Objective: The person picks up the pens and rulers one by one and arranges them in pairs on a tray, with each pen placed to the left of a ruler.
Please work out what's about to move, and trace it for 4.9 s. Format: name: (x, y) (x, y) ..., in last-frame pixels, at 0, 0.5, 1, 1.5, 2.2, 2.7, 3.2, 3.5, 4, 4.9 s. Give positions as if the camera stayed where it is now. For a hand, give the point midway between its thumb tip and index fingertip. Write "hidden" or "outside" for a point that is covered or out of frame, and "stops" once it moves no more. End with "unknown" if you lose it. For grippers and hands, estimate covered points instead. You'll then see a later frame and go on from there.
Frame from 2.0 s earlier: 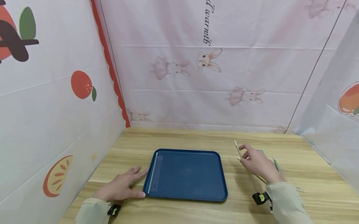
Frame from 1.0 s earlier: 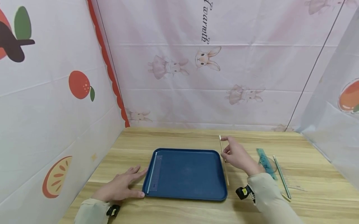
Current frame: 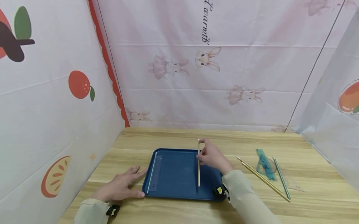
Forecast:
yellow pencil: (199, 163) (190, 164) (183, 167) (176, 169) (168, 172) (164, 173) (163, 174) stops
right hand: (195, 149) (187, 150) (180, 153) (173, 155) (165, 158) (161, 159) (159, 164) (158, 164) (158, 163) (173, 160)

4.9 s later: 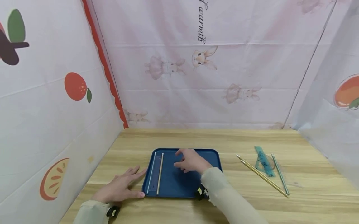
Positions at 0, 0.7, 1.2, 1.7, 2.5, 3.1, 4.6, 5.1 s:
right hand: (172, 160) (197, 155) (211, 150) (231, 145) (250, 148) (259, 150) (261, 158) (260, 157)

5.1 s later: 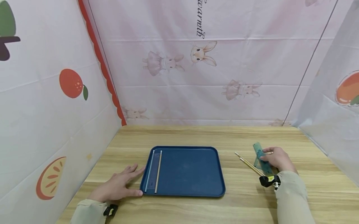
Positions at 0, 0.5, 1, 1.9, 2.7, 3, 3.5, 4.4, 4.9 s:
teal transparent straight ruler: (263, 157) (262, 153) (259, 151) (244, 146) (232, 146) (226, 146) (215, 150) (197, 156) (189, 160)
right hand: (259, 154) (262, 150) (260, 146) (245, 143) (232, 143) (226, 142) (215, 145) (196, 149) (188, 152)

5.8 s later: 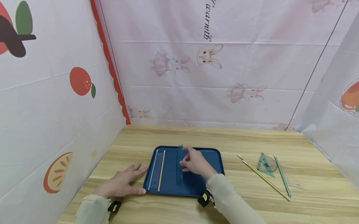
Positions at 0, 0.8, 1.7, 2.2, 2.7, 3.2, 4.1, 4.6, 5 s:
teal transparent straight ruler: (180, 164) (171, 170) (166, 172) stops
right hand: (179, 155) (169, 159) (166, 162) (166, 163) (169, 164) (177, 163) (202, 161) (208, 163) (213, 161)

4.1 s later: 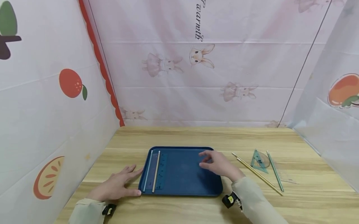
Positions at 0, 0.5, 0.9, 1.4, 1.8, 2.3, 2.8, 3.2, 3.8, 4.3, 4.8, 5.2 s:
yellow pencil: (259, 176) (259, 176) (259, 176) (259, 176) (259, 176) (259, 176) (259, 176) (256, 175) (256, 175) (255, 175) (252, 170) (248, 167)
right hand: (196, 160) (202, 162) (208, 160) (220, 157) (231, 158) (242, 162) (245, 166) (245, 167) (246, 168) (244, 167) (241, 163) (239, 157)

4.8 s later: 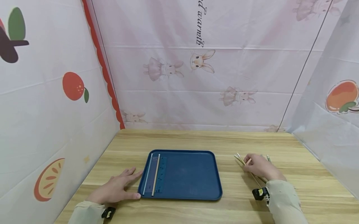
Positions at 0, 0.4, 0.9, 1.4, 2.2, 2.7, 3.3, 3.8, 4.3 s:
yellow pencil: (252, 174) (248, 171) (243, 168) (233, 166) (211, 165) (201, 164) (188, 165) (178, 167) (172, 171)
right hand: (241, 166) (239, 161) (235, 152) (227, 150) (206, 150) (196, 149) (184, 151) (174, 154) (169, 157)

